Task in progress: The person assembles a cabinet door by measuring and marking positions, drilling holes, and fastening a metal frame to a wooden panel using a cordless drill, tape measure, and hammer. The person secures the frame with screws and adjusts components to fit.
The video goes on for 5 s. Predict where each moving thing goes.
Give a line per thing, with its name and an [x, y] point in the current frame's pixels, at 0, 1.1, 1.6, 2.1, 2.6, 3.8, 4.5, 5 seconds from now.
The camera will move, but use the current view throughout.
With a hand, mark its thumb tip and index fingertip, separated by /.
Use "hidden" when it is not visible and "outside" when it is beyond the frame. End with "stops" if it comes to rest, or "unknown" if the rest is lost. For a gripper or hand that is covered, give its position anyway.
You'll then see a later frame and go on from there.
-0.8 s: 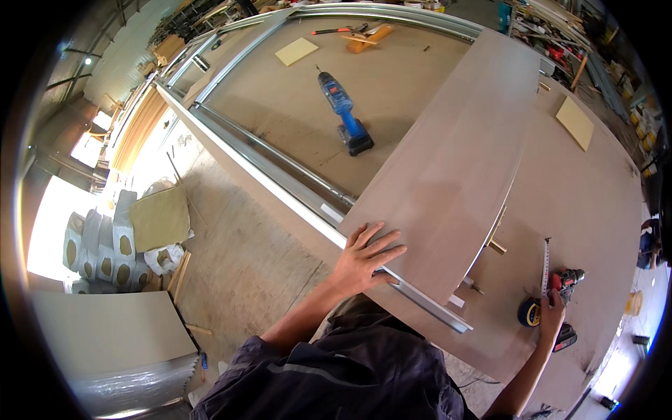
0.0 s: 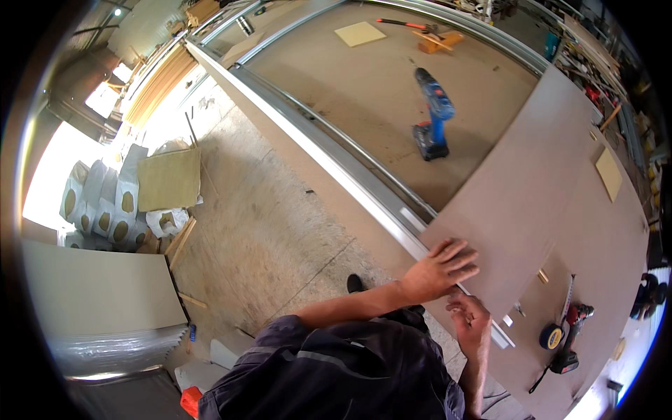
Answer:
claw hammer with orange and black handle: [407, 24] [407, 24] [407, 24] [406, 26] [408, 26] [293, 28] [423, 403] [439, 410]
left hand: [456, 292]/[475, 269] [324, 153]/[328, 133] [361, 57]/[364, 51] [396, 31]/[394, 18] [403, 35]/[398, 17] [286, 68]/[290, 68] [414, 305]/[440, 281] unknown
right hand: [458, 313]/[457, 300] [327, 174]/[323, 171] [336, 132]/[345, 129] [353, 131]/[358, 136] [353, 133]/[357, 135] [317, 83]/[341, 81] [417, 398]/[432, 393] [443, 412]/[445, 403]

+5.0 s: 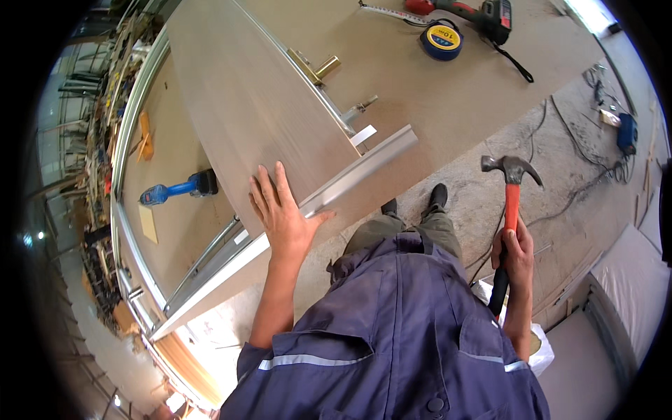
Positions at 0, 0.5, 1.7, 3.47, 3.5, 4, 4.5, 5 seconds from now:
claw hammer with orange and black handle: [510, 223] [484, 170] [482, 151] [401, 63] stops
blue and yellow tape measure: [442, 40] [442, 40] [442, 40] [467, 51] [471, 50] [520, 118] [506, 119] [508, 121]
right hand: [508, 227]/[500, 216] [485, 187]/[480, 159] [486, 170]/[477, 135] [453, 22]/[457, 25] [459, 20]/[463, 24] [472, 107]/[480, 107] [456, 113]/[463, 114] [457, 116]/[463, 115]

